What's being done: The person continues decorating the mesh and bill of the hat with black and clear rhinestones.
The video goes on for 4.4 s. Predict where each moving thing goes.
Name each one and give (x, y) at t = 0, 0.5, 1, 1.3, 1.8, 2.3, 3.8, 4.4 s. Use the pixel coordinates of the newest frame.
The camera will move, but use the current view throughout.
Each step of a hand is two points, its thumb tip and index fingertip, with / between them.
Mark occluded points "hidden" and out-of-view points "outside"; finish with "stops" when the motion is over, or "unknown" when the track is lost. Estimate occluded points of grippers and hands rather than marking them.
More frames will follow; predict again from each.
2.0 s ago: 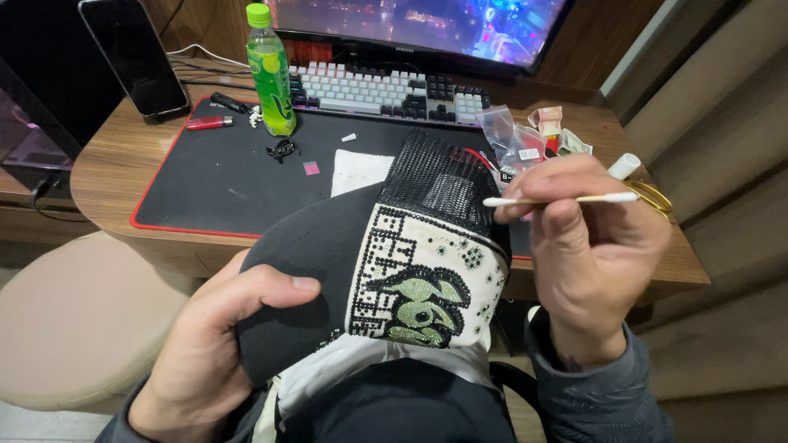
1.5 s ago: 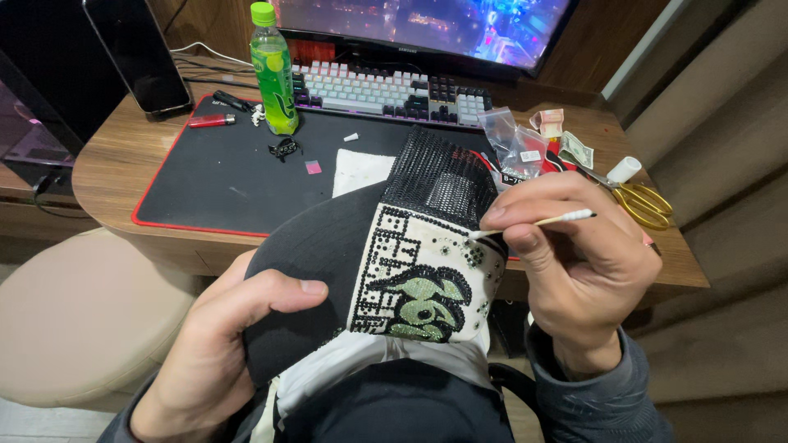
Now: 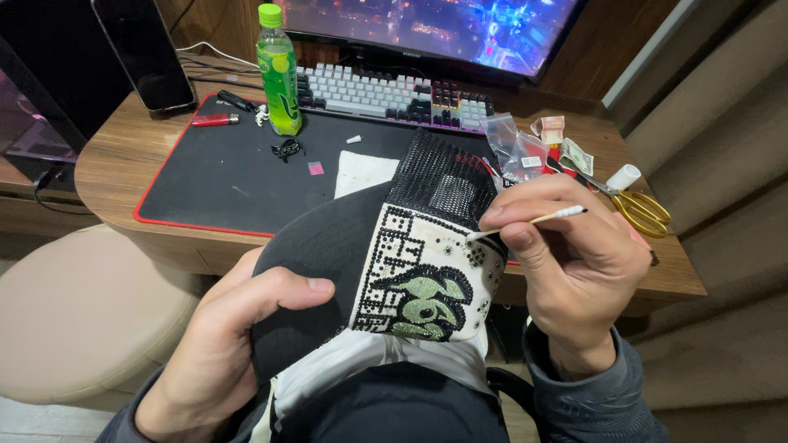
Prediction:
black and white rhinestone trucker cap: (392, 261) (393, 260) (325, 210) (285, 186) (289, 190) (293, 188) stops
cotton swab: (527, 223) (533, 221) (537, 139) (471, 173) (472, 187) hidden hidden hidden
white rhinestone picker pen with pink end: hidden hidden (457, 210) (457, 210) (457, 210) (460, 209) (447, 171) (442, 172)
left hand: (319, 288)/(341, 269) (317, 286)/(332, 267) (246, 236)/(244, 237) (224, 216)/(207, 221) (228, 219)/(210, 221) (229, 220)/(206, 228) (233, 217)/(214, 224) (236, 217)/(216, 224)
right hand: (508, 222)/(496, 225) (519, 222)/(498, 217) (531, 130)/(517, 131) (462, 173)/(463, 182) (474, 197)/(470, 195) (468, 196)/(476, 203) (426, 181)/(425, 191) (421, 184)/(423, 192)

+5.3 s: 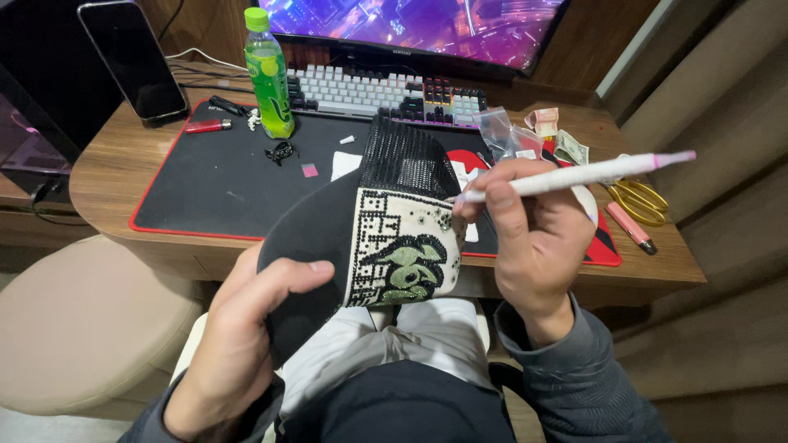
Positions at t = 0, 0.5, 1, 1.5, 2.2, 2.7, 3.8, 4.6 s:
black and white rhinestone trucker cap: (369, 234) (368, 235) (368, 234) (367, 234) (368, 234) (368, 207) (303, 168) (301, 162)
white rhinestone picker pen with pink end: (573, 177) (569, 194) (564, 201) (560, 204) (580, 201) (632, 200) (409, 245) (415, 234)
left hand: (319, 271)/(330, 251) (320, 278)/(325, 263) (321, 279)/(329, 263) (318, 279)/(327, 256) (316, 273)/(322, 254) (301, 247)/(297, 241) (323, 213)/(298, 176) (320, 202)/(307, 170)
right hand: (495, 182)/(482, 184) (484, 196)/(475, 197) (478, 198)/(472, 203) (474, 200)/(465, 206) (494, 195)/(482, 197) (569, 169)/(562, 152) (377, 240)/(370, 223) (409, 215)/(379, 212)

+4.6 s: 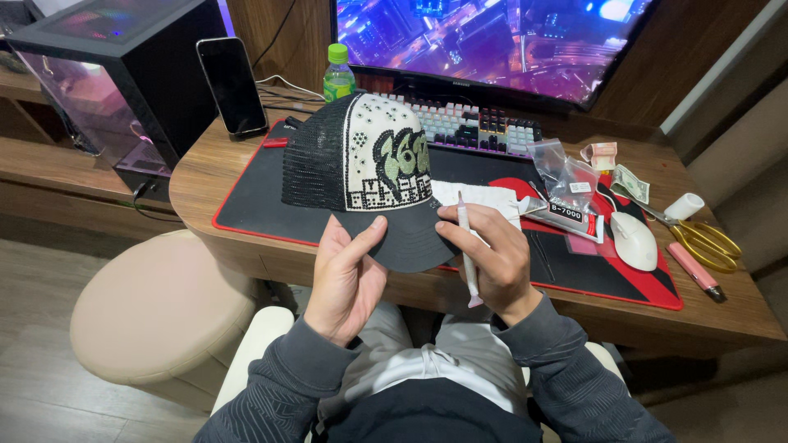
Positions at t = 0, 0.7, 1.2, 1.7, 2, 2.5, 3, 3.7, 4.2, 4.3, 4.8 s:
black and white rhinestone trucker cap: (369, 176) (368, 180) (369, 183) (369, 184) (368, 186) (354, 183) (352, 177) (385, 221) (397, 231) stops
white rhinestone picker pen with pink end: (467, 250) (462, 249) (461, 250) (457, 248) (453, 248) (500, 211) (544, 204) (511, 223) (508, 229) (508, 229) (514, 238)
left hand: (383, 213)/(373, 183) (381, 215)/(372, 189) (379, 214)/(370, 188) (380, 217)/(373, 190) (380, 216)/(373, 193) (364, 208)/(353, 191) (357, 203)/(343, 180) (370, 254)/(367, 222) (380, 265)/(379, 232) stops
right hand: (463, 232)/(435, 226) (456, 234)/(432, 227) (453, 233)/(432, 228) (452, 237)/(427, 227) (450, 234)/(426, 226) (469, 224)/(474, 184) (553, 222)/(529, 196) (515, 242)/(497, 199) (514, 244)/(498, 210) (516, 243)/(499, 210) (517, 238)/(511, 213)

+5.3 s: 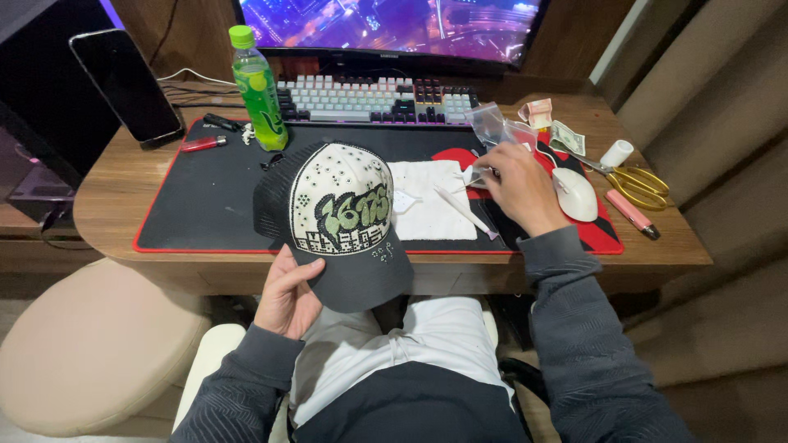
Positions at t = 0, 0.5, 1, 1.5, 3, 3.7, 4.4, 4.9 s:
black and white rhinestone trucker cap: (336, 221) (338, 222) (335, 225) (342, 229) (440, 202) (426, 197) stops
B-7000 glue tube: (495, 180) (495, 180) (494, 180) (491, 174) hidden hidden hidden (695, 347)
left hand: (322, 261)/(316, 225) (322, 263)/(318, 225) (324, 264)/(318, 226) (330, 266)/(323, 230) (456, 259)/(426, 263) (444, 268)/(427, 242) (446, 270)/(428, 235) (446, 270)/(432, 241)
right hand: (485, 177)/(477, 167) (469, 188)/(467, 184) (480, 176)/(478, 162) (495, 185)/(490, 154) (570, 231)/(556, 182) (496, 249)/(529, 202) (499, 251)/(533, 205) (480, 280)/(514, 223)

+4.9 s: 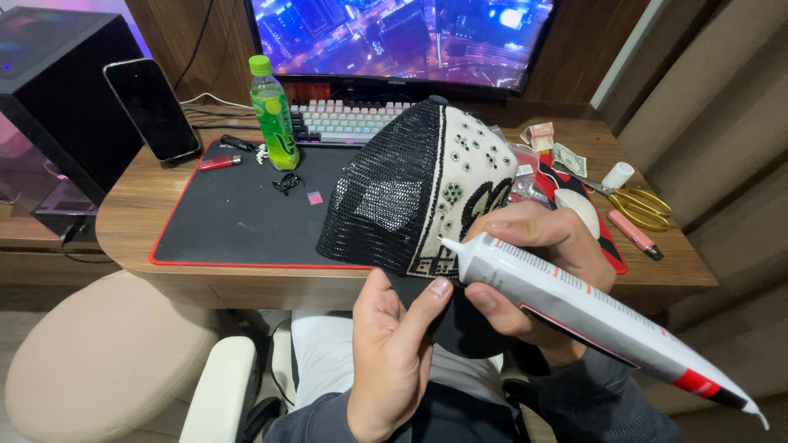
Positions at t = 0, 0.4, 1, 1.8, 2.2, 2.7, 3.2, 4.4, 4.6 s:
B-7000 glue tube: (593, 313) (587, 311) (579, 311) (563, 311) (561, 309) (551, 305) (550, 300) (539, 296) (563, 288)
left hand: (443, 282)/(430, 255) (444, 283)/(431, 253) (445, 283)/(433, 259) (447, 284)/(431, 266) (445, 286)/(430, 271) (445, 284)/(430, 273) (445, 283)/(429, 260) (443, 282)/(428, 264) (443, 281)/(422, 269)
right hand: (472, 290)/(503, 237) (474, 286)/(503, 237) (472, 285)/(501, 237) (470, 284)/(498, 237) (469, 282)/(494, 236) (471, 278)/(496, 238) (474, 271)/(494, 235) (472, 266)/(497, 229) (496, 271)/(510, 221)

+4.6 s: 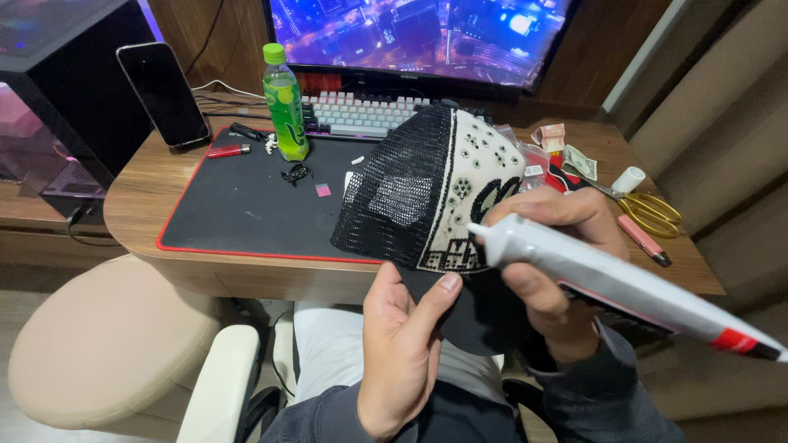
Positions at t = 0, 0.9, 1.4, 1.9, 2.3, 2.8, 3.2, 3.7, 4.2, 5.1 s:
black and white rhinestone trucker cap: (437, 217) (250, 147) (266, 153) (284, 157) (295, 163) (379, 196) (431, 227) stops
cotton swab: hidden (476, 213) (476, 213) (472, 210) (473, 209) (501, 153) (456, 217) stops
B-7000 glue tube: (625, 285) (522, 173) (518, 182) (521, 203) (521, 203) (521, 203) hidden hidden hidden hidden
left hand: (455, 277)/(435, 265) (260, 185)/(230, 202) (274, 187)/(251, 177) (293, 192)/(271, 170) (308, 197)/(286, 178) (386, 224)/(341, 250) (445, 268)/(412, 277) (445, 268)/(408, 282) stops
right hand: (513, 270)/(529, 219) (525, 167)/(553, 113) (499, 203)/(504, 174) (475, 207)/(478, 207) (477, 204)/(481, 205) (509, 162)/(506, 151) (475, 219)/(475, 216) (482, 214)/(480, 214) (479, 210)/(475, 211) (481, 213)/(479, 217)

